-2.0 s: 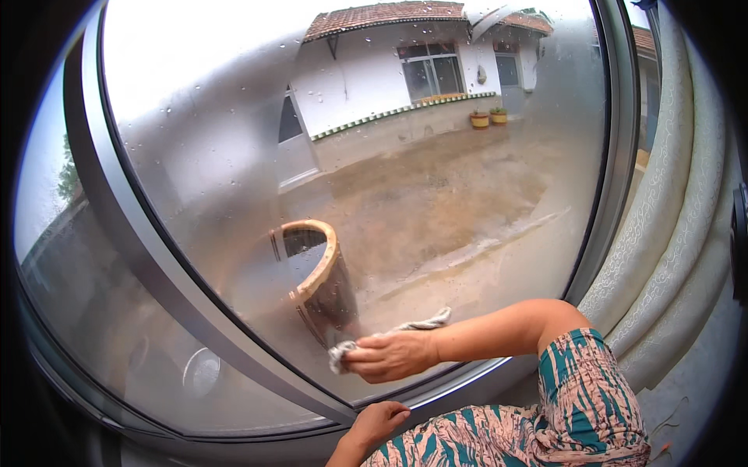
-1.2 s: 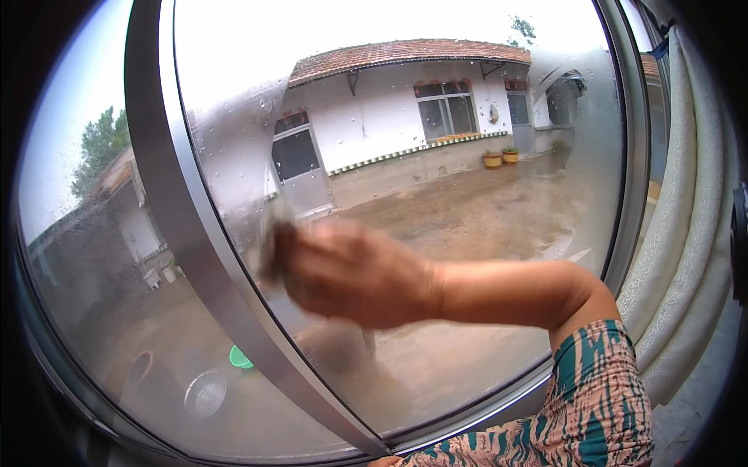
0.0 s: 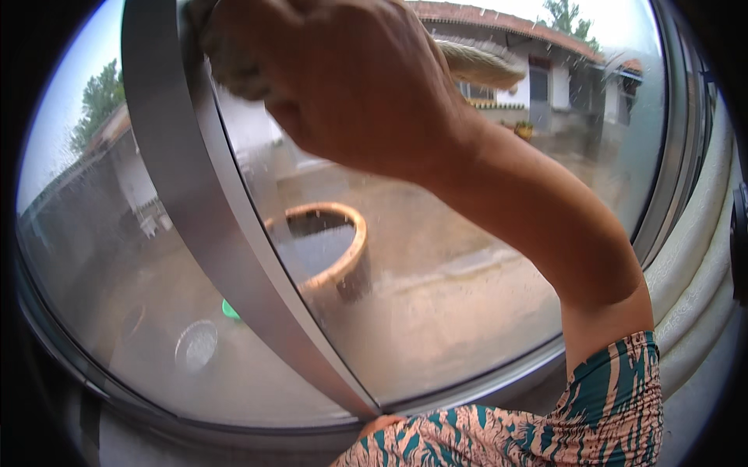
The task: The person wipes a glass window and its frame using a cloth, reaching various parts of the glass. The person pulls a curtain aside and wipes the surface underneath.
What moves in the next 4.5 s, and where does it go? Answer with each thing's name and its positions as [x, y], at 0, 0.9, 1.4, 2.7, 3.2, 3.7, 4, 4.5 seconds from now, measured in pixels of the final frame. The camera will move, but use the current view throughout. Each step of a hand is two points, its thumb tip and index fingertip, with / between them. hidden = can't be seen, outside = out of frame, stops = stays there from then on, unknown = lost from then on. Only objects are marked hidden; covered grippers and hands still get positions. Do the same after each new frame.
gray-white cleaning cloth: [236, 58] [448, 377] hidden [511, 361] [412, 397] [525, 357] [540, 348] [508, 348]
left hand: [400, 422]/[404, 416] [383, 450]/[390, 443] [393, 442]/[399, 436] [386, 437]/[391, 432] [396, 439]/[402, 434] [399, 430]/[405, 423] [399, 435]/[404, 429] [407, 437]/[413, 433]
right hand: [272, 53]/[266, 49] [436, 395]/[431, 393] unknown

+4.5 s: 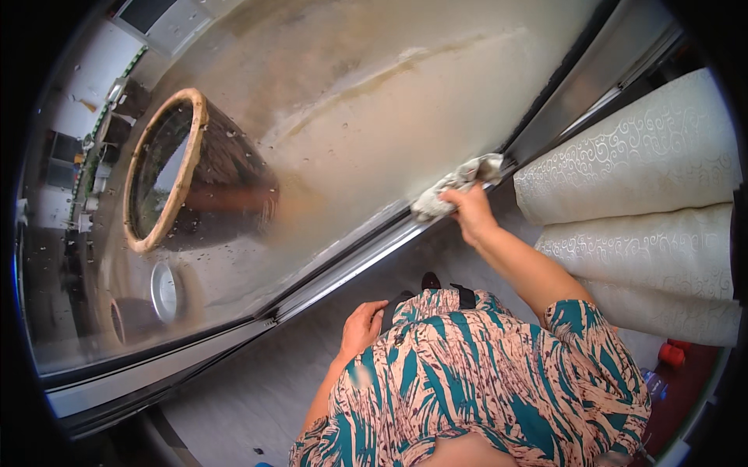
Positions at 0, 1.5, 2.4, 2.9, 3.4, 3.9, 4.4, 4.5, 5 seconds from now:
gray-white cleaning cloth: [456, 187] [360, 237] [389, 212] [448, 143] hidden outside [447, 176] [447, 167] hidden
left hand: [381, 312]/[385, 303] [372, 309]/[371, 297] [374, 305]/[375, 295] [367, 308]/[369, 300] [362, 301]/[363, 297] [365, 293]/[366, 288] [363, 289]/[363, 284] [364, 289]/[364, 284] [370, 295]/[370, 289]
right hand: [441, 194]/[453, 177] [355, 231]/[346, 234] [409, 183]/[397, 187] [453, 130]/[461, 125] unknown

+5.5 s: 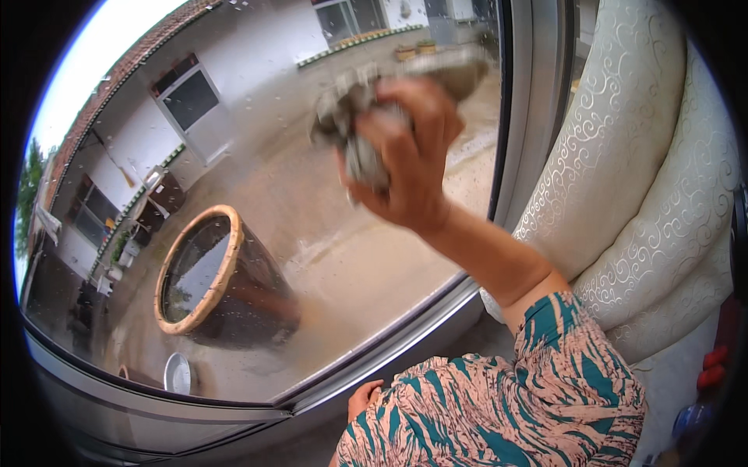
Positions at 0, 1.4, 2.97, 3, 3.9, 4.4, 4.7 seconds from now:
gray-white cleaning cloth: [372, 114] [463, 270] [204, 191] [202, 198] hidden [264, 288] [194, 256]
left hand: [377, 389]/[379, 382] [361, 400]/[364, 395] [173, 174]/[145, 146] [191, 186]/[164, 159] unknown
right hand: [339, 160]/[362, 121] [450, 278]/[467, 261] [416, 319]/[408, 311] [418, 319]/[410, 311] [417, 329]/[410, 321] [423, 334]/[416, 326] [425, 327]/[418, 321]

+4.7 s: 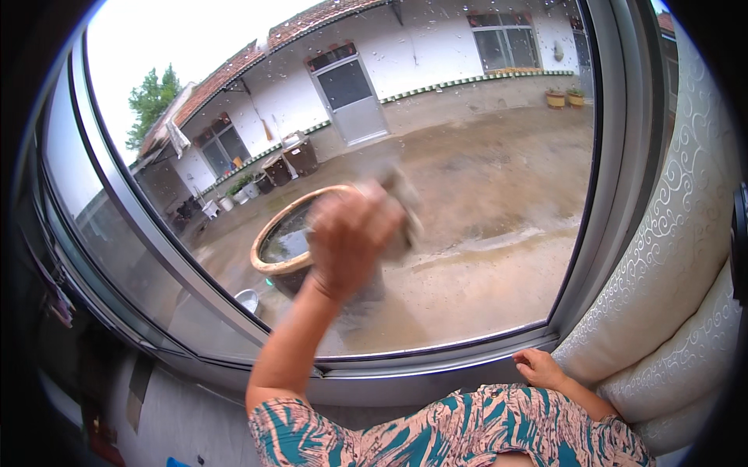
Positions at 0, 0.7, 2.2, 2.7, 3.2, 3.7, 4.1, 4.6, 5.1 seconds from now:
gray-white cleaning cloth: [393, 212] [383, 251] [306, 244] [261, 294] [348, 322] [373, 310] [286, 317] [384, 326] [359, 316]
left hand: [376, 227]/[392, 208] [396, 249]/[402, 229] [316, 239]/[282, 228] [271, 287]/[249, 293] [349, 318]/[324, 320] [376, 311]/[349, 307] [294, 311]/[275, 318] [382, 324]/[357, 322] [358, 313]/[330, 311]
right hand: [518, 366]/[514, 359] [561, 307]/[558, 293] [548, 311]/[542, 302] [555, 314]/[549, 306] [550, 318]/[544, 310] [578, 297]/[572, 286] [572, 310]/[566, 300] [557, 310]/[550, 302] [569, 309]/[563, 299]

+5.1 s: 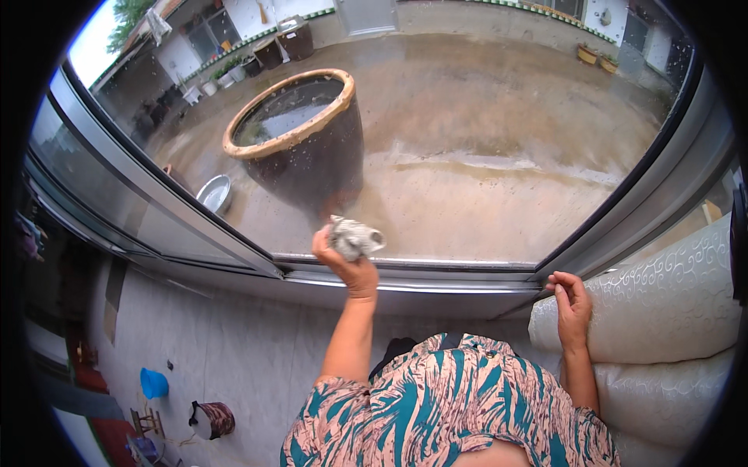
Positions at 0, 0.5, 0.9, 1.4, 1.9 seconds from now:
gray-white cleaning cloth: [352, 238] [337, 223] [277, 228] [401, 247] [132, 37]
left hand: [351, 234]/[321, 230] [341, 223]/[309, 219] [283, 223]/[252, 224] [422, 246]/[405, 228] [147, 26]/[104, 34]
right hand: [558, 286]/[556, 275] [616, 277]/[626, 262] [658, 241]/[689, 235] [694, 234]/[718, 247] [685, 234]/[708, 239]

